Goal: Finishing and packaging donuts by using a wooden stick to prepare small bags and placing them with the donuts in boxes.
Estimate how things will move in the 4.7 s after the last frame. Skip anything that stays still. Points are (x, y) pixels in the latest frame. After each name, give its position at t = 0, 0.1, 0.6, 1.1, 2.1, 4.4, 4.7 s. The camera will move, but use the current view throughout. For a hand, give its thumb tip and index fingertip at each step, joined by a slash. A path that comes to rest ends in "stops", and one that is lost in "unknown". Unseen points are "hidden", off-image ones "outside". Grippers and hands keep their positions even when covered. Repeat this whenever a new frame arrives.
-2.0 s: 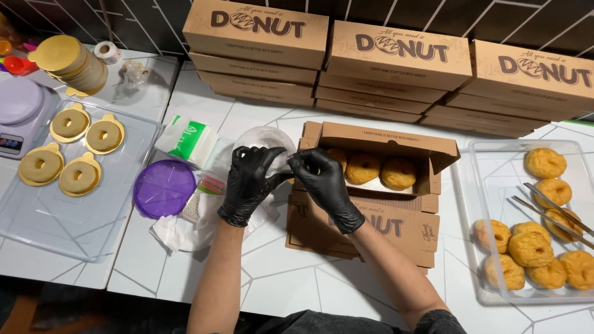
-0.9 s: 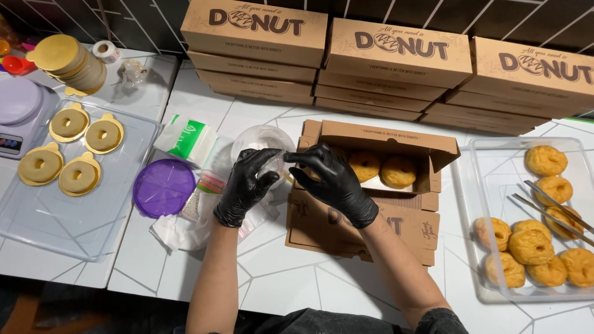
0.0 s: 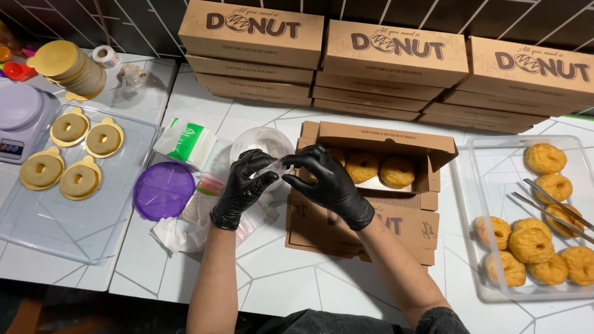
small clear plastic zip bag: (276, 170) (276, 169) (275, 176) (275, 175) (256, 158) (251, 146) (251, 147)
left hand: (280, 174)/(278, 162) (282, 175)/(279, 164) (283, 187)/(280, 171) (288, 188)/(292, 159) (268, 162)/(264, 143) (263, 151)/(251, 128) (263, 153)/(252, 130)
right hand: (285, 174)/(282, 161) (285, 176)/(282, 162) (287, 184)/(284, 174) (287, 179)/(285, 174) (330, 197)/(330, 192) outside (324, 229)/(322, 214)

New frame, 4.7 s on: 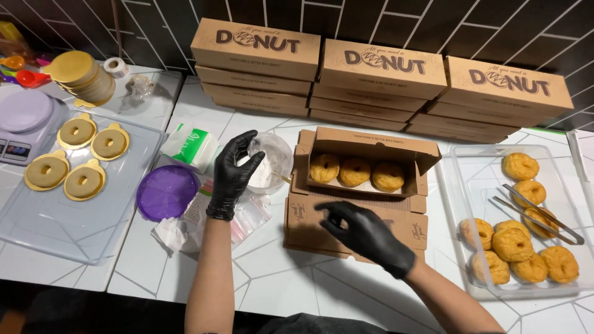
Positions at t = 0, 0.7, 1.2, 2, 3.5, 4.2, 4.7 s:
small thin gold spoon: (283, 177) (266, 159) (264, 171) (290, 147) (276, 166) (292, 144) (292, 142)
left hand: (264, 154)/(255, 132) (255, 148)/(243, 129) (256, 150)/(247, 131) (261, 156)/(256, 135) (256, 149)/(249, 131) (270, 159)/(268, 140) (260, 150)/(253, 132)
right hand: (321, 222)/(319, 210) (270, 146)/(267, 145) (273, 155)/(267, 157) (317, 135)/(307, 137) (290, 148)/(281, 153) (314, 132)/(303, 130) (317, 135)/(306, 135)

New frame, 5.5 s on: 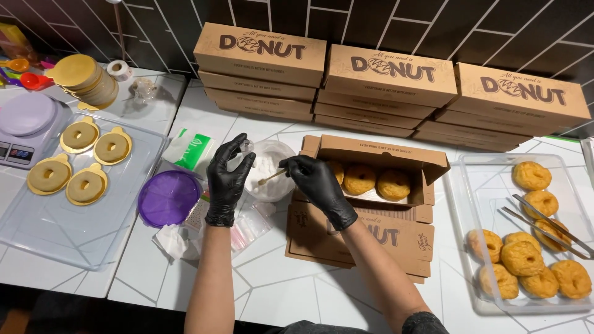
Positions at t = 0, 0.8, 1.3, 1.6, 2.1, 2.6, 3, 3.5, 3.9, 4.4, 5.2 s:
small clear plastic zip bag: (245, 148) (248, 152) (259, 159) (265, 163) (257, 155) (252, 152) (254, 153) (256, 152) (257, 152) (262, 156) (265, 159)
small thin gold spoon: (275, 175) (281, 175) (296, 152) (291, 156) (295, 152) (278, 176) (271, 185) (276, 186) (288, 177) (292, 171) (307, 154)
left hand: (254, 155)/(245, 137) (258, 157)/(251, 139) (268, 164)/(264, 146) (274, 168)/(272, 148) (266, 159)/(260, 142) (259, 156)/(253, 140) (263, 157)/(257, 140) (264, 157)/(259, 141) (263, 157)/(258, 141) (269, 160)/(266, 144) (272, 165)/(270, 149)
right hand: (290, 163)/(280, 164) (299, 159)/(289, 160) (326, 142)/(316, 144) (315, 148)/(305, 147) (331, 146)/(317, 147) (283, 169)/(280, 170) (278, 182)/(276, 182) (282, 180)/(278, 182) (303, 160)/(292, 164) (313, 151)/(302, 154) (333, 138)/(323, 143)

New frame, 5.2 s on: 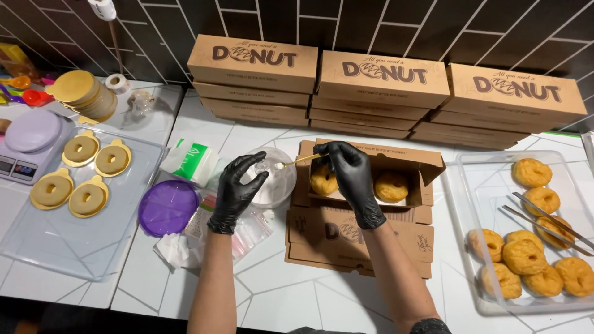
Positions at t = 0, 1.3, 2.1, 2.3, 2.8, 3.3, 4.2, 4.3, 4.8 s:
small thin gold spoon: (300, 161) (294, 170) (273, 190) (269, 194) (270, 193) (288, 174) (284, 165) (280, 165) (283, 160)
right hand: (325, 144)/(315, 149) (314, 159)/(307, 161) (281, 181)/(276, 181) (278, 185)/(273, 185) (283, 181)/(276, 182) (306, 161)/(296, 162) (304, 155)/(297, 157) (296, 161)/(290, 160) (307, 161)/(301, 159)

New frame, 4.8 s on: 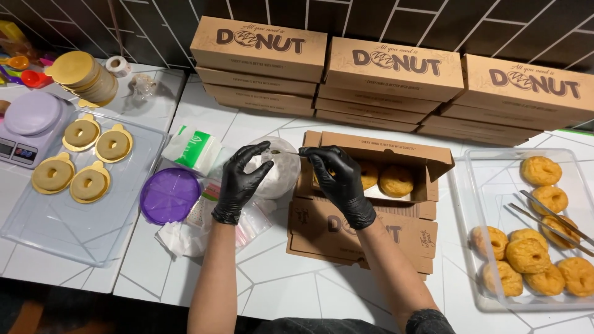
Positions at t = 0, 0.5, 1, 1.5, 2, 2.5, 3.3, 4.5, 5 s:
small clear plastic zip bag: (264, 157) (250, 148) (248, 148) (250, 151) (260, 158) (264, 162) (249, 148) (264, 160) (244, 146)
small thin gold spoon: (289, 152) (296, 157) (268, 188) (282, 171) (297, 152) (283, 156) (268, 184) (284, 154) (278, 166)
left hand: (273, 162)/(268, 145) (260, 155)/(253, 139) (259, 155)/(250, 138) (261, 156)/(252, 140) (269, 165)/(265, 147) (272, 166)/(269, 147) (259, 155)/(250, 137) (273, 164)/(270, 148) (252, 153)/(243, 135)
right hand: (312, 154)/(307, 151) (319, 148)/(310, 150) (274, 180)/(271, 182) (302, 157)/(292, 159) (326, 139)/(316, 142) (304, 157)/(297, 155) (279, 173)/(275, 179) (308, 149)/(301, 149) (292, 161)/(285, 163)

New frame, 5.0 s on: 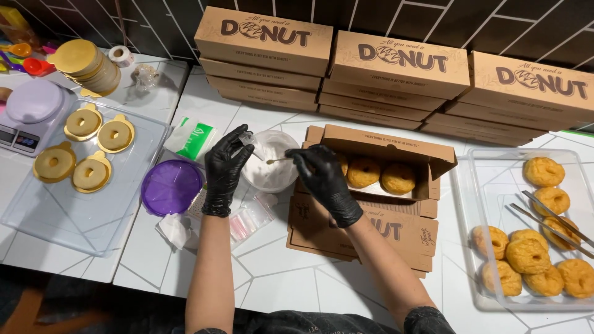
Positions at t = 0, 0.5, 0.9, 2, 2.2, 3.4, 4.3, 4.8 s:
small clear plastic zip bag: (246, 139) (244, 139) (251, 146) (266, 153) (266, 153) (251, 142) (267, 153) (266, 152)
small thin gold spoon: (280, 160) (271, 177) (291, 158) (283, 151) (284, 152) (279, 166) (290, 150) (286, 150)
left hand: (254, 147)/(246, 128) (253, 147)/(243, 127) (262, 151)/(254, 134) (276, 161)/(272, 143) (275, 161)/(271, 142) (259, 150)/(248, 128) (278, 160)/(273, 135) (276, 160)/(269, 135)
right hand: (294, 155)/(287, 157) (282, 163)/(277, 170) (314, 142)/(305, 145) (305, 154)/(298, 149) (306, 153)/(300, 150) (297, 152)/(288, 155) (310, 148)/(306, 146) (310, 148)/(303, 145)

